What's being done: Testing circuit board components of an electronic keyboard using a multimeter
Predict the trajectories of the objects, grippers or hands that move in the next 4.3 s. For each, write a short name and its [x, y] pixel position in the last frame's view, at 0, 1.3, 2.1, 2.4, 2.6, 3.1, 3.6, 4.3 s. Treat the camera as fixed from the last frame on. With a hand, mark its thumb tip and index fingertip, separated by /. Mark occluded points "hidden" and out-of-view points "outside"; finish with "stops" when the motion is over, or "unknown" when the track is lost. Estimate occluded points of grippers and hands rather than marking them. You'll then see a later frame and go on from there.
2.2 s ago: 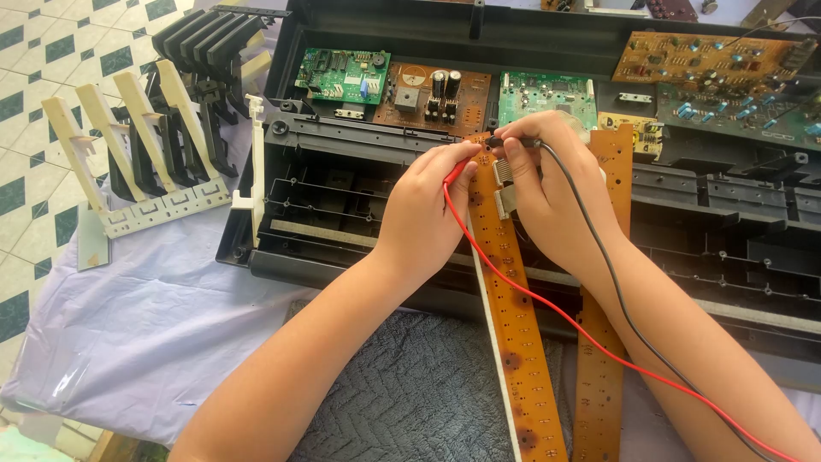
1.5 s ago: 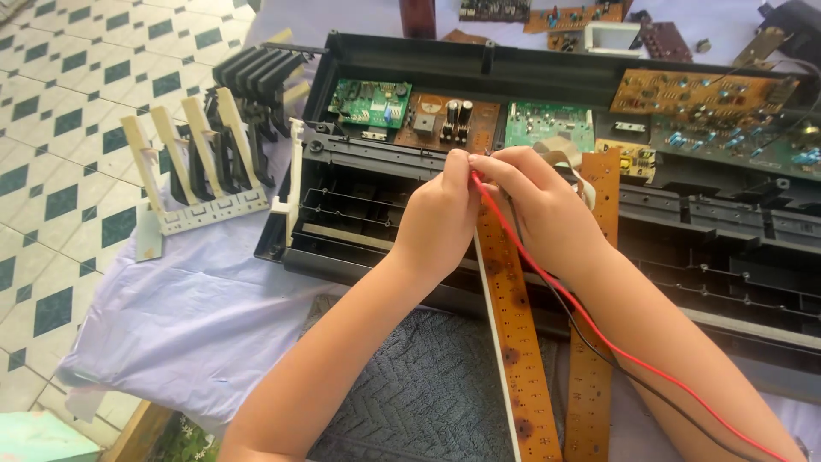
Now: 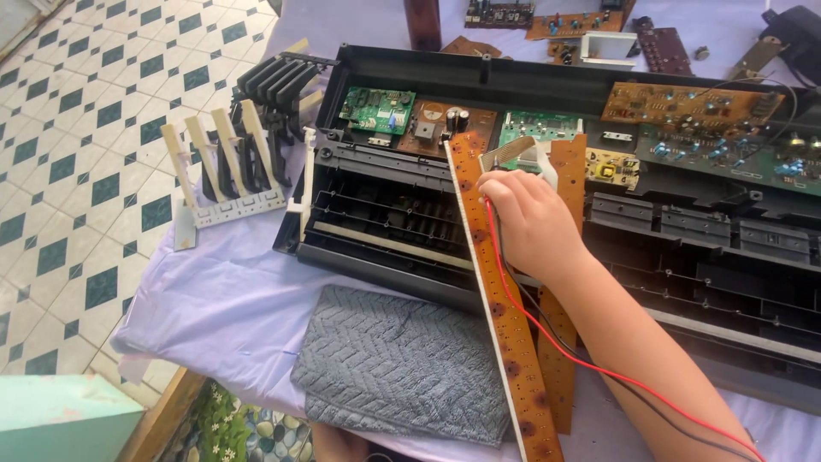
black smartphone with white cable: [381, 454] [320, 442] [314, 442] [314, 439] [313, 441] [314, 443] [319, 441] [321, 442]
left hand: [330, 439]/[343, 425] [285, 434]/[305, 410] [293, 438]/[304, 426] [306, 433]/[297, 422] [310, 433]/[302, 419] [287, 442]/[305, 415] stops

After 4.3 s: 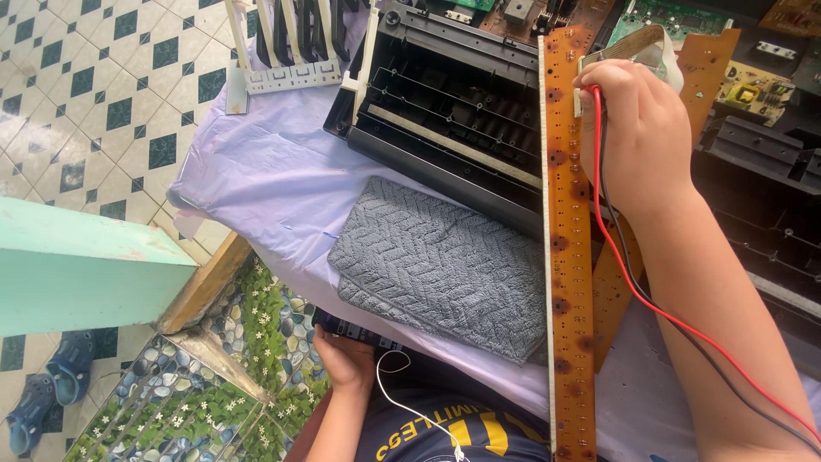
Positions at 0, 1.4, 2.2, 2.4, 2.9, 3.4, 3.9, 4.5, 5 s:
red multimeter probe: [594, 89] [593, 92] [593, 94] [593, 93] [594, 91] [593, 93] [589, 96] [584, 101] [578, 102]
black multimeter probe: [603, 101] [602, 105] [600, 107] [601, 106] [602, 104] [600, 105] [595, 108] [589, 113] [583, 115]
black smartphone with white cable: [351, 331] [354, 334] [383, 342] [387, 340] hidden hidden hidden hidden hidden
long orange circuit board with white edge: [568, 246] [568, 246] [573, 248] [576, 248] [578, 247] [581, 242] [584, 238] [589, 241] [586, 244]
left hand: [318, 326]/[340, 305] [323, 323]/[344, 297] [321, 313]/[338, 285] [319, 308]/[335, 281] [321, 298]/[336, 270] [325, 290]/[338, 265] [322, 286]/[334, 262] [325, 280]/[337, 257] [320, 287]/[330, 262]
right hand: [583, 86]/[588, 77] [581, 87]/[585, 80] [582, 88]/[588, 80] [582, 91]/[590, 76] [585, 93]/[592, 76] [583, 90]/[585, 78] [581, 96]/[583, 79] [590, 102]/[578, 80] [579, 100]/[573, 80]

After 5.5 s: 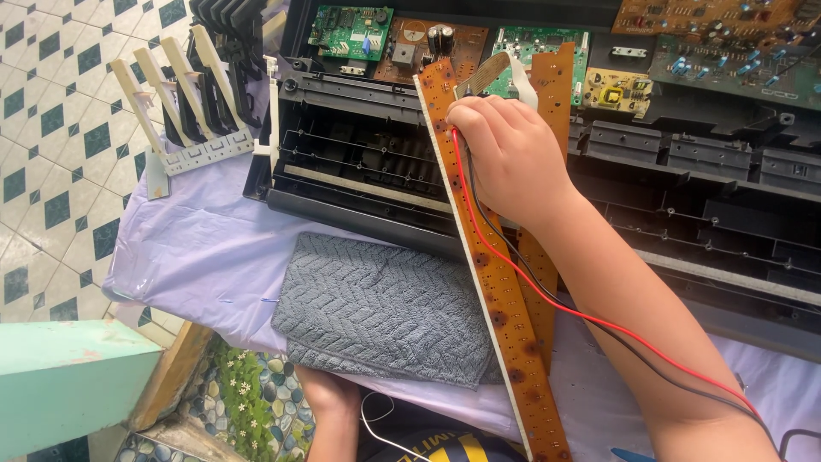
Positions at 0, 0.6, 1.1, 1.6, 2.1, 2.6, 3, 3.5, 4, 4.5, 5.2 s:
red multimeter probe: [454, 131] [469, 101] [462, 95] [454, 119] [415, 102] [428, 103] [440, 110] [442, 111] [433, 114] [445, 111] [440, 121]
black multimeter probe: [462, 141] [488, 110] [504, 87] [469, 122] [456, 88] [469, 82] [470, 83] [463, 91] stops
left hand: [275, 349]/[281, 319] [260, 384]/[240, 361] [437, 135]/[433, 103] [451, 123]/[440, 94] [431, 103]/[431, 93] [441, 104]/[451, 89] [449, 114]/[453, 85] [445, 121]/[451, 88] [442, 115]/[444, 89] [442, 124]/[448, 91] [443, 123]/[451, 96]
right hand: [456, 130]/[444, 112] [468, 105]/[474, 91] [484, 84]/[490, 69] [440, 115]/[434, 106] [459, 101]/[450, 87] [471, 93]/[461, 79] [478, 94]/[463, 77] [465, 103]/[451, 91] [463, 100]/[450, 92] [466, 102]/[448, 88] [466, 100]/[454, 92]

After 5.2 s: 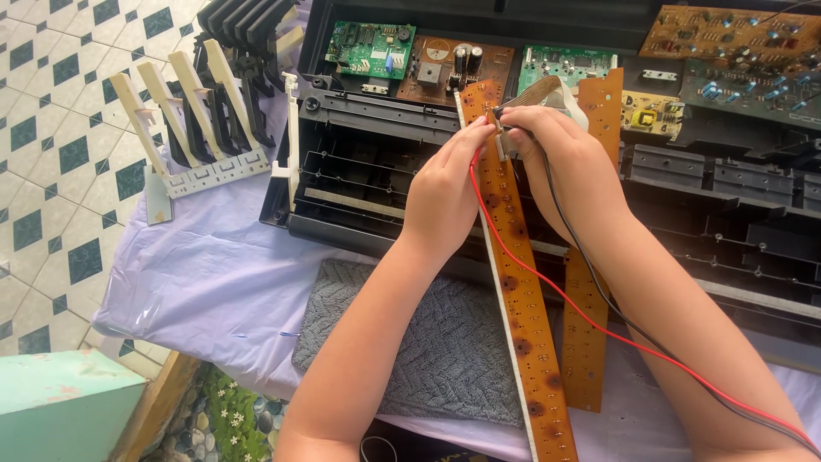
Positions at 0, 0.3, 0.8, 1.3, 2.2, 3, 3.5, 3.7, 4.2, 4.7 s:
red multimeter probe: [478, 149] [474, 146] [469, 141] [466, 142] [473, 142] [481, 165] [479, 169] stops
black multimeter probe: [509, 121] [507, 117] [504, 119] [516, 131] [543, 152] [550, 152] [541, 158] [538, 159] stops
left hand: [481, 151]/[493, 124] [480, 146]/[492, 124] [478, 140]/[491, 121] [474, 141]/[486, 126] [481, 140]/[496, 134] [487, 167]/[510, 154] [486, 168]/[507, 161] stops
right hand: [514, 130]/[501, 121] [515, 132]/[495, 121] [514, 133]/[498, 106] [529, 124]/[521, 104] [579, 116]/[570, 115] [589, 138]/[575, 135] [556, 150]/[541, 147] [552, 154]/[538, 151] [554, 151]/[537, 150] [547, 154]/[531, 152]

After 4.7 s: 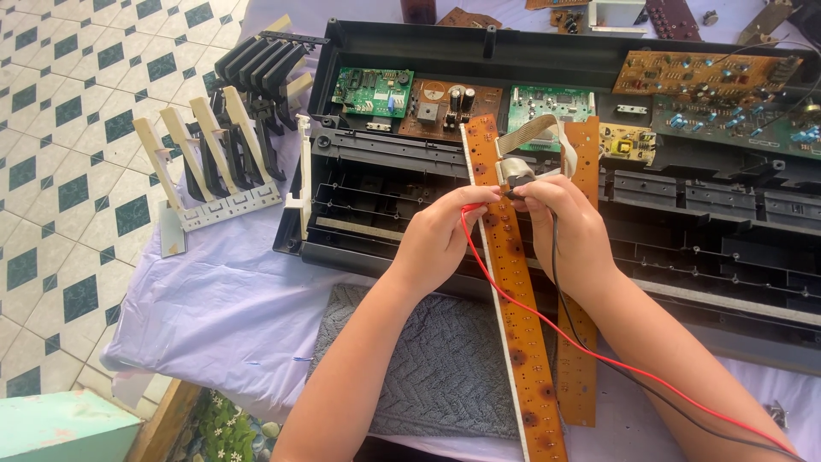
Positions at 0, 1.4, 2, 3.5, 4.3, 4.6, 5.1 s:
red multimeter probe: [475, 205] [477, 208] [475, 209] [480, 205] [483, 184] stops
long orange circuit board with white edge: [513, 299] [513, 299] [513, 299] [513, 299] [494, 309] [494, 308] [497, 300]
left hand: [481, 203]/[498, 196] [484, 207]/[500, 201] [481, 207]/[499, 199] [487, 203]/[505, 195] [485, 182]/[504, 175] [489, 188]/[510, 180] [486, 189]/[508, 181]

